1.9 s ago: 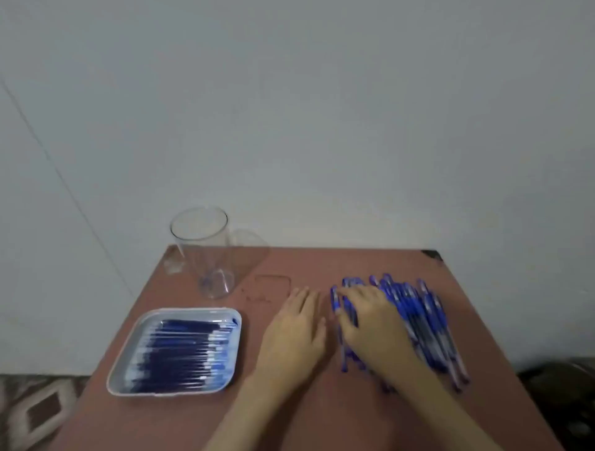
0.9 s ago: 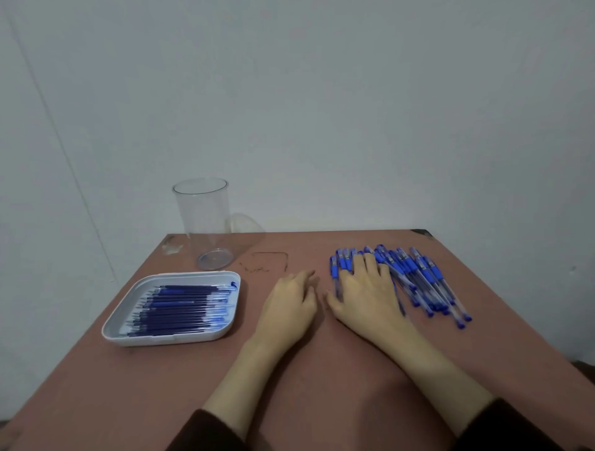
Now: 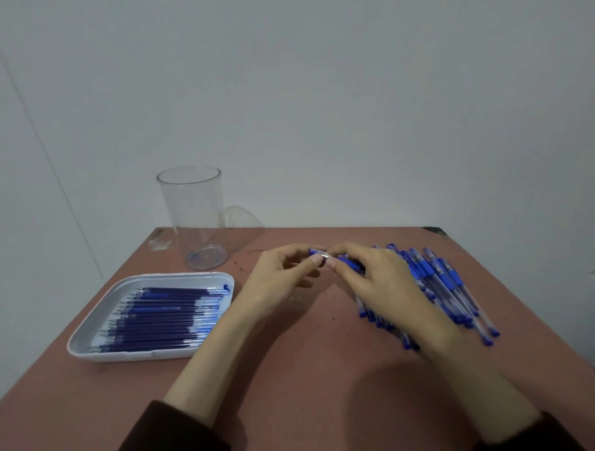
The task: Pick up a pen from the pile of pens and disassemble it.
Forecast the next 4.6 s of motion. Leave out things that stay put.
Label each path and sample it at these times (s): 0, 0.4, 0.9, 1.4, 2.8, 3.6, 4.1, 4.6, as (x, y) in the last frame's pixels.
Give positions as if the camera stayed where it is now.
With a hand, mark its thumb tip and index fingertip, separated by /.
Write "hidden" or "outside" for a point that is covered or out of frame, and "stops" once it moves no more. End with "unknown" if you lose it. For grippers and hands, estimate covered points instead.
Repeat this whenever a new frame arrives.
blue pen with clear barrel: (357, 268) (365, 271) (378, 261) (343, 272) (354, 259) (334, 258) (334, 259) (363, 247)
clear pen cap with blue clip: (319, 255) (321, 263) (332, 319) stops
small silver pen tip cone: hidden (341, 259) (346, 238) (320, 231) (305, 257) (309, 297) stops
thin blue ink cartridge: hidden hidden hidden hidden hidden (308, 238) (308, 240) (282, 213)
left hand: (319, 256)/(329, 251) (312, 257)/(314, 257) (338, 313)/(326, 310) (324, 243)/(341, 239) (308, 253)/(305, 251) (316, 244)/(322, 242) (297, 231)/(293, 220) (257, 202)/(239, 194)
right hand: (327, 257)/(323, 258) (328, 268)/(333, 257) (350, 250)/(350, 246) (334, 253)/(314, 263) (340, 257)/(337, 253) (324, 259)/(316, 250) (325, 259)/(319, 253) (356, 243)/(353, 241)

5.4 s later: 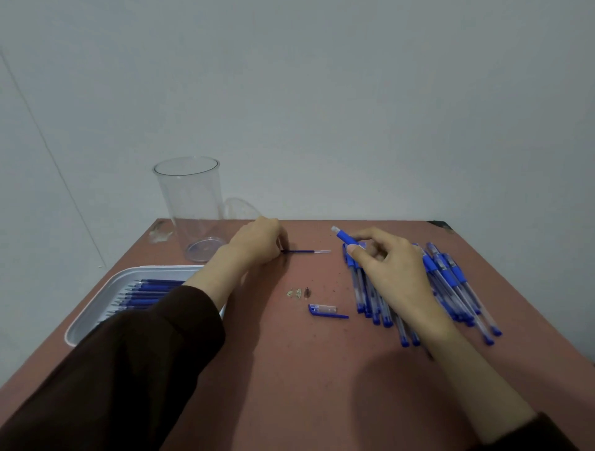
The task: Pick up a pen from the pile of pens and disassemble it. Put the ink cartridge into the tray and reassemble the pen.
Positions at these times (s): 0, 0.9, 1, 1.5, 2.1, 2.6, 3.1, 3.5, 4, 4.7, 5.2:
blue pen with clear barrel: (356, 245) (128, 230) (137, 231) (144, 230) (150, 236) (130, 225) (274, 252) (283, 253) (282, 248) (282, 249) (269, 235)
thin blue ink cartridge: (296, 251) (310, 247) stops
thin blue ink cartridge: hidden hidden hidden hidden (173, 287) (184, 280) (363, 199) (349, 206) (353, 202) (335, 214) (286, 218)
left hand: (271, 246)/(285, 248) (130, 211)/(150, 225) (136, 212)/(156, 224) (147, 214)/(163, 226) (154, 215)/(170, 228) (131, 210)/(154, 219) (293, 244)/(296, 250) (297, 250)/(305, 247) (295, 247)/(304, 245) (296, 246)/(305, 241) (278, 231)/(287, 228)
right hand: (351, 244)/(344, 238) (193, 269)/(188, 274) (190, 270)/(187, 274) (163, 299)/(171, 287) (179, 298)/(184, 297) (196, 285)/(186, 296) (336, 211)/(337, 205) (324, 217)/(326, 214) (325, 213)/(329, 212) (303, 226)/(302, 227) (295, 292)/(296, 294)

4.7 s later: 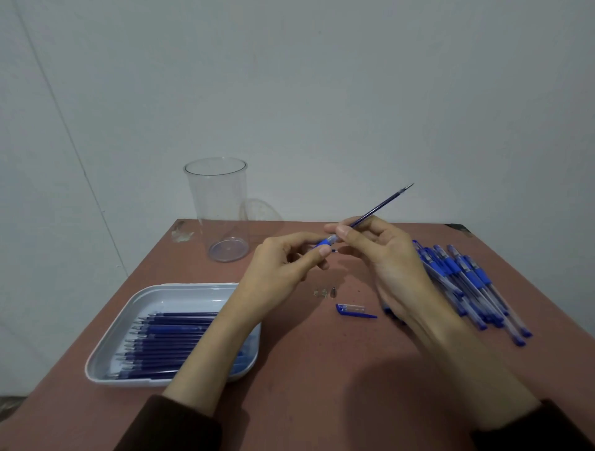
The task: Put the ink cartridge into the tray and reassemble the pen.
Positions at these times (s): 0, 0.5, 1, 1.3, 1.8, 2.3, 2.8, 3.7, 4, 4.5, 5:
blue pen with clear barrel: (314, 248) (302, 234) (310, 244) (313, 248) (312, 250) (311, 254) (311, 257) (314, 261) (309, 256) (300, 253) (300, 252)
clear pen cap with blue clip: (354, 311) (354, 311) (354, 311) (354, 311) (354, 311) (354, 311) (354, 311) (354, 311) (354, 311) (354, 311) (363, 235)
small silver pen tip cone: (334, 293) (331, 294) (349, 227) (342, 233) (335, 244) (336, 248) (336, 252) (338, 256) (336, 251) (331, 241) (331, 240)
thin blue ink cartridge: (369, 214) (319, 217) (333, 231) (335, 238) hidden hidden hidden hidden hidden hidden hidden
left hand: (329, 245)/(338, 240) (311, 231)/(320, 227) (322, 244)/(330, 243) (326, 248)/(334, 246) (329, 250)/(335, 247) (330, 255)/(336, 252) (332, 258)/(336, 260) (334, 262)/(337, 261) (330, 255)/(335, 253) (324, 252)/(324, 242) (321, 251)/(320, 249)
right hand: (337, 226)/(335, 226) (324, 292)/(324, 293) (355, 227)/(343, 228) (346, 230)/(336, 230) (336, 240)/(330, 237) (332, 241)/(333, 248) (330, 242)/(329, 243) (332, 247)/(330, 246) (331, 249)/(329, 251) (324, 255)/(330, 260) (357, 228)/(359, 235)

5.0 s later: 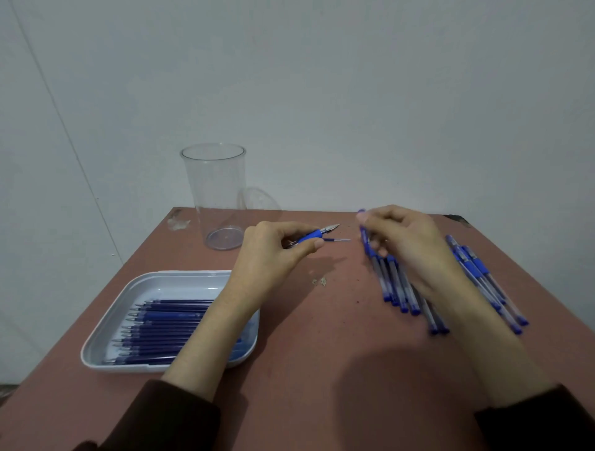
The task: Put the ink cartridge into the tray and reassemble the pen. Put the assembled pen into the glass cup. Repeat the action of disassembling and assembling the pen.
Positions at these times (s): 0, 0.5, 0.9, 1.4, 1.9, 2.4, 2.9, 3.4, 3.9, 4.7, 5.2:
blue pen with clear barrel: (298, 241) (302, 242) (304, 239) (309, 239) (292, 129) (213, 198) (214, 207) stops
clear pen cap with blue clip: (363, 223) (355, 218) (342, 217) (342, 221) (337, 115) (208, 162) (216, 169) stops
blue pen with clear barrel: hidden hidden hidden hidden hidden hidden hidden hidden hidden (429, 279) (354, 248)
clear pen cap with blue clip: hidden hidden hidden hidden hidden hidden hidden hidden hidden (413, 238) (337, 201)
left hand: (321, 239)/(320, 237) (328, 240)/(330, 233) (319, 241)/(324, 216) (316, 242)/(328, 216) (225, 166)/(166, 122) (228, 183)/(174, 141) (226, 183)/(171, 143) (228, 190)/(164, 140) (310, 229)/(312, 208) (339, 249)/(354, 245) (325, 211)/(314, 190)
right hand: (357, 216)/(359, 223) (362, 209)/(357, 202) (348, 216)/(346, 207) (344, 217)/(347, 218) (338, 105)/(344, 98) (199, 153)/(187, 150) (201, 152)/(184, 136) (268, 151)/(247, 134) (400, 249)/(408, 249) (414, 264)/(423, 260) (349, 238)/(355, 251)

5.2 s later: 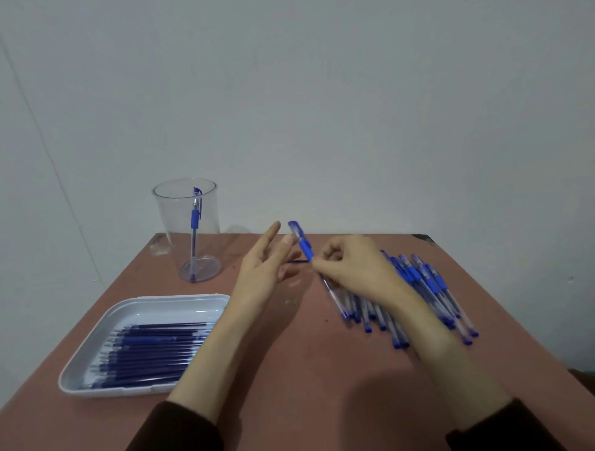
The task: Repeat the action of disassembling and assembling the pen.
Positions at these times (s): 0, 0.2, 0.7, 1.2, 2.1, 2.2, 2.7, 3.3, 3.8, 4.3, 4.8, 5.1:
blue pen with clear barrel: (318, 270) (309, 276) (328, 266) (338, 273) (328, 277) (323, 280) (311, 274) (314, 270) (324, 270) (346, 258) (332, 262) (321, 262)
clear pen cap with blue clip: (297, 230) (278, 240) (299, 249) (303, 258) (317, 327) stops
small silver pen tip cone: hidden hidden hidden hidden (303, 241) (301, 242) (286, 245) (290, 249) (286, 248) (304, 306) stops
left hand: (291, 237)/(282, 218) (282, 239)/(283, 229) (297, 247)/(303, 239) (296, 256)/(301, 252) (304, 247)/(318, 246) (304, 247)/(317, 243) (298, 244)/(290, 239) (292, 247)/(292, 232) (289, 244)/(293, 239) (304, 304)/(314, 287) (313, 276)/(314, 267) (298, 250)/(306, 249)
right hand: (313, 261)/(318, 272) (302, 272)/(307, 275) (305, 253)/(294, 251) (302, 260)/(300, 262) (313, 256)/(298, 269) (313, 258)/(299, 274) (299, 257)/(287, 265) (302, 257)/(292, 265) (304, 264)/(298, 260) (329, 246)/(326, 245) (316, 253)/(314, 254) (309, 256)/(300, 252)

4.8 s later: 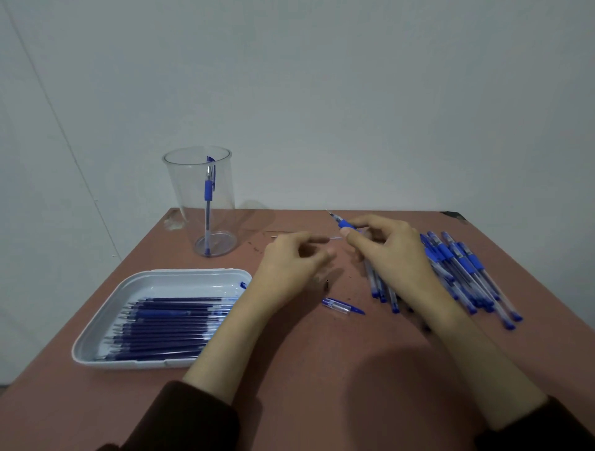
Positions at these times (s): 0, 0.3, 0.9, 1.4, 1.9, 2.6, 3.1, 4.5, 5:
blue pen with clear barrel: (360, 236) (348, 236) (343, 241) (360, 236) (376, 224) (348, 237) (275, 267) (355, 238) (358, 243)
thin blue ink cartridge: hidden (322, 216) (309, 214) (272, 177) (317, 240) (308, 242) (308, 242) hidden hidden
thin blue ink cartridge: hidden hidden hidden hidden hidden hidden (191, 300) (289, 208) (272, 205)
left hand: (337, 252)/(338, 243) (322, 222)/(330, 222) (305, 208)/(302, 198) (274, 173)/(279, 151) (312, 238)/(322, 235) (295, 240)/(302, 232) (187, 295)/(202, 287) (302, 209)/(309, 218) (286, 198)/(290, 204)
right hand: (342, 226)/(339, 227) (334, 228)/(324, 225) (328, 234)/(321, 231) (342, 229)/(337, 229) (359, 215)/(359, 216) (336, 238)/(328, 233) (261, 266)/(250, 255) (315, 230)/(321, 229) (336, 238)/(333, 243)

